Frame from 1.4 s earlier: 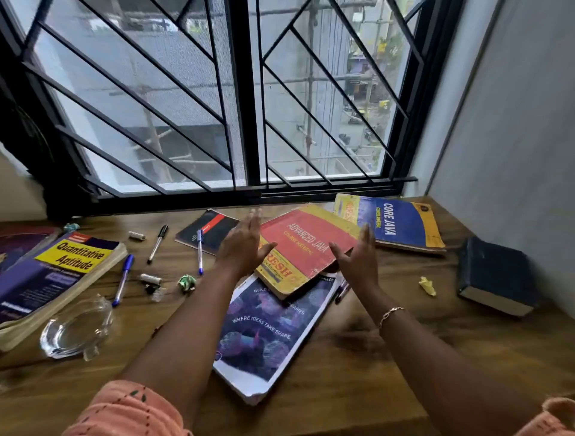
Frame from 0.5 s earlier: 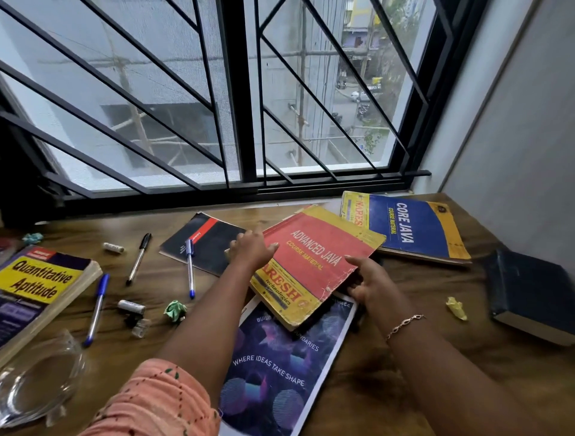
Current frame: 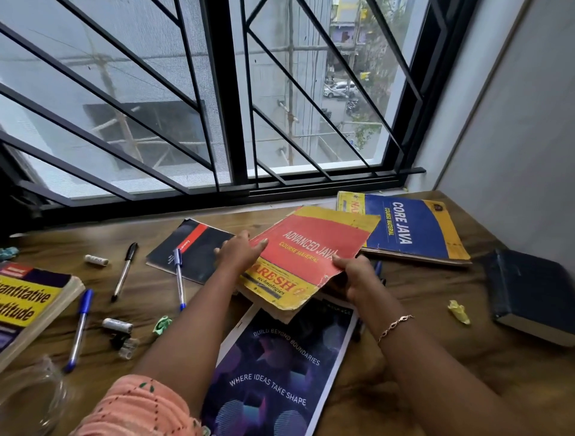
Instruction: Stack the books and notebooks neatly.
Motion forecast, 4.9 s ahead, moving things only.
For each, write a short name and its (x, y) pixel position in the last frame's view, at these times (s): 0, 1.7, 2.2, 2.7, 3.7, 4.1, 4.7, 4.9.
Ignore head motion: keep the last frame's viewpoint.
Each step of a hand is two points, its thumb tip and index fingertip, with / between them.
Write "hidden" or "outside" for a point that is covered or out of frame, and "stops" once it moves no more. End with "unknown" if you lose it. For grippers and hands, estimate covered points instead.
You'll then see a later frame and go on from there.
red and yellow Advanced Java book: (304, 256) hidden (256, 289) hidden hidden hidden (329, 197) (321, 232)
blue and yellow Core Java book: (406, 227) (409, 206) (342, 200) (265, 283) (264, 280) (265, 272) (388, 269) (395, 279)
right hand: (326, 261)/(330, 258) (402, 228)/(401, 229) (382, 170)/(375, 181) (295, 244)/(290, 251) (312, 285)/(304, 245) (304, 295)/(303, 269) (415, 292)/(376, 297) (433, 295)/(411, 298)

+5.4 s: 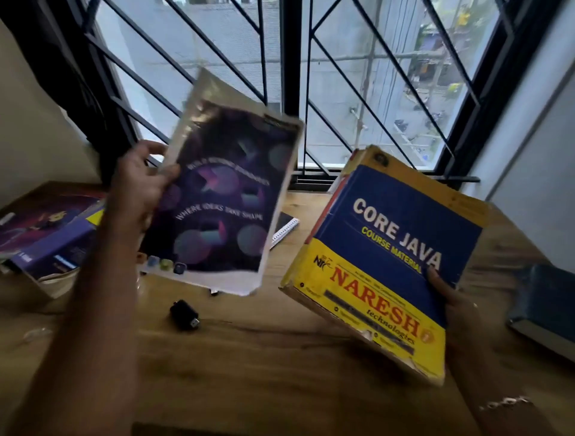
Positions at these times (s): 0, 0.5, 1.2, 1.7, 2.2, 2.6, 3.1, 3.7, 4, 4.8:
blue and yellow Core Java book: (391, 256) (413, 269) (391, 226) (230, 252) (246, 310) (246, 324) (247, 307) stops
purple Classmate notebook: (223, 191) (333, 239) (307, 242) (321, 277) (312, 315) (313, 319) (306, 309) stops
left hand: (179, 166)/(175, 154) (295, 223)/(290, 213) (281, 253)/(260, 230) (259, 253)/(242, 224) (273, 274)/(255, 263) (278, 277)/(246, 265) (276, 277)/(246, 250) (377, 262)/(342, 227) (406, 263)/(373, 233) (269, 214)/(252, 226)
right hand: (422, 271)/(413, 271) (390, 263)/(380, 262) (352, 279)/(356, 247) (341, 294)/(344, 265) (329, 297)/(330, 286) (324, 298)/(332, 293) (331, 294)/(358, 293) (419, 284)/(431, 269) (460, 265)/(469, 255) (288, 220)/(298, 208)

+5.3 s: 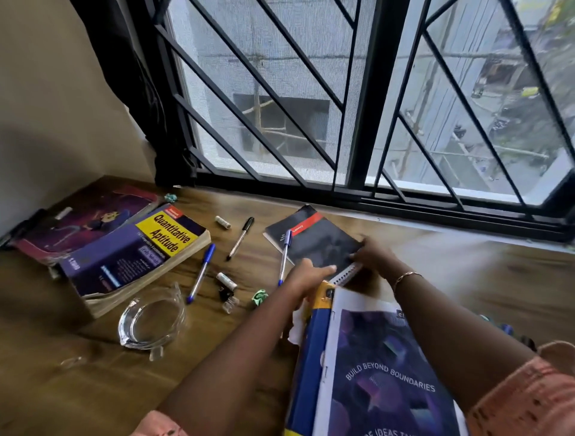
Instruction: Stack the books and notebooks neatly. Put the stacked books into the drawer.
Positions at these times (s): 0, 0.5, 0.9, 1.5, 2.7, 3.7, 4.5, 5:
black spiral notepad with red stripe: (314, 243) (378, 220) (417, 248) (382, 358) (369, 376) stops
left hand: (334, 265)/(311, 262) (347, 198)/(329, 158) (400, 232)/(394, 229) (358, 337)/(357, 323) (430, 428)/(395, 372) outside outside outside
right hand: (348, 255)/(354, 249) (395, 183)/(382, 172) (464, 183)/(491, 123) (419, 354)/(422, 338) outside/(448, 412) outside outside outside

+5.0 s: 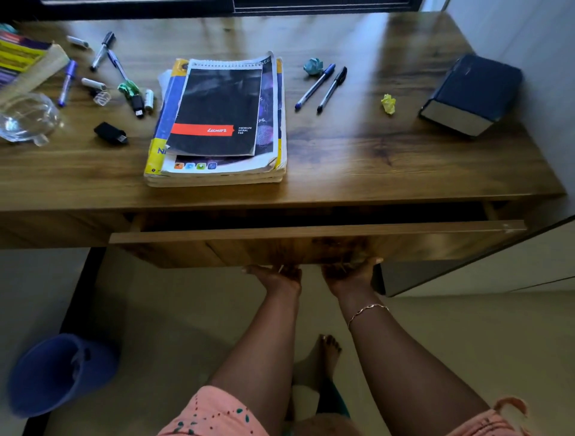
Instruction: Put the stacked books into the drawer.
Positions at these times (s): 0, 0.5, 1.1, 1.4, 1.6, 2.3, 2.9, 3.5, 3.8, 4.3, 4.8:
wooden desk drawer: (319, 241) (320, 257) (317, 274) (318, 279) (317, 280) stops
left hand: (245, 264)/(275, 257) (242, 305)/(271, 283) (240, 379)/(271, 344) (238, 420)/(272, 380) outside/(274, 394) outside outside (325, 403)/(323, 390) (242, 310)/(241, 304) (141, 160)/(140, 174) (167, 120)/(162, 143)
right hand: (378, 252)/(344, 251) (385, 299)/(352, 289) (399, 376)/(364, 350) (408, 413)/(369, 382) (405, 423)/(371, 397) outside outside outside/(382, 374) (341, 324)/(347, 287) (278, 156)/(290, 159) (255, 111)/(269, 132)

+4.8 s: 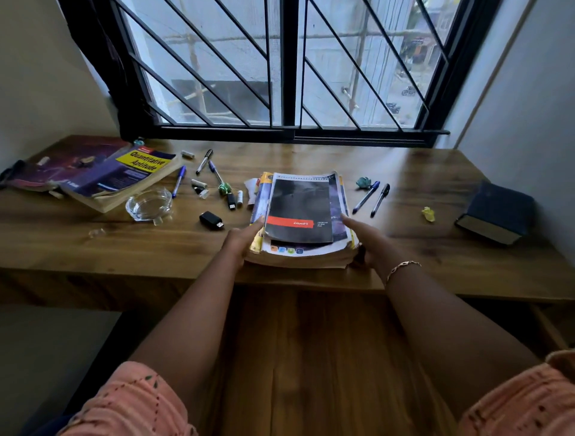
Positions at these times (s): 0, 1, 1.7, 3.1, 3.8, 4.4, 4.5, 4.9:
blue and yellow Core Java book: (261, 209) (259, 236) (260, 355) outside outside outside outside outside
purple Classmate notebook: (338, 220) (347, 249) (409, 403) outside outside outside outside outside
black spiral notepad with red stripe: (299, 210) (304, 239) (333, 375) outside outside outside outside outside
left hand: (266, 215)/(250, 231) (278, 265)/(270, 261) (286, 389)/(264, 356) outside outside outside outside/(248, 434) outside/(253, 431)
right hand: (333, 214)/(337, 229) (335, 260)/(334, 259) (375, 380)/(377, 350) outside outside outside outside outside

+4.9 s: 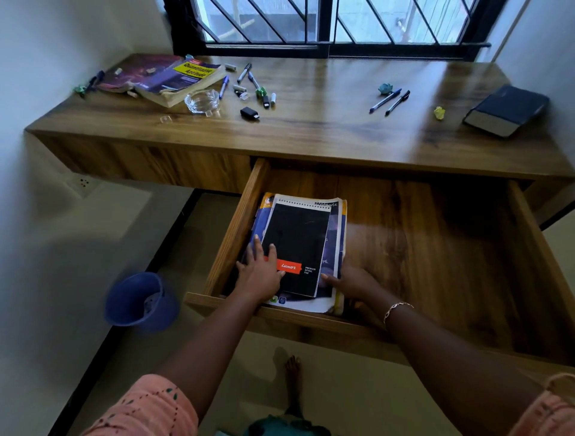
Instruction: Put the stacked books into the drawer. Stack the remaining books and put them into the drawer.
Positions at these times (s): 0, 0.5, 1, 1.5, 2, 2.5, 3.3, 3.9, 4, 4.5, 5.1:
blue and yellow Core Java book: (260, 223) (272, 243) (272, 243) (272, 243) hidden hidden hidden hidden hidden hidden hidden
purple Classmate notebook: (332, 252) (375, 242) (375, 242) (375, 242) hidden hidden hidden hidden hidden hidden hidden
black spiral notepad with red stripe: (296, 247) (315, 247) (315, 247) (315, 247) (315, 247) hidden hidden hidden hidden hidden hidden
wooden desk drawer: (388, 267) (388, 267) (386, 256) (384, 217) (376, 199) (376, 187) (378, 180) (378, 180) (378, 180) hidden hidden
left hand: (284, 268)/(273, 239) (361, 283)/(352, 252) (358, 256)/(353, 240) (384, 225)/(369, 180) (363, 192)/(359, 143) (360, 162)/(361, 142) (357, 158)/(359, 133) (313, 117)/(313, 103) (304, 106)/(304, 94) (255, 73)/(249, 63) (171, 59)/(165, 54)
right hand: (320, 275)/(336, 274) (351, 286)/(355, 257) (361, 272)/(366, 257) (347, 232)/(368, 186) (353, 200)/(370, 149) (358, 194)/(365, 157) (360, 164)/(363, 142) (316, 109)/(322, 94) (307, 100)/(312, 87) (256, 75)/(259, 65) (188, 58)/(192, 50)

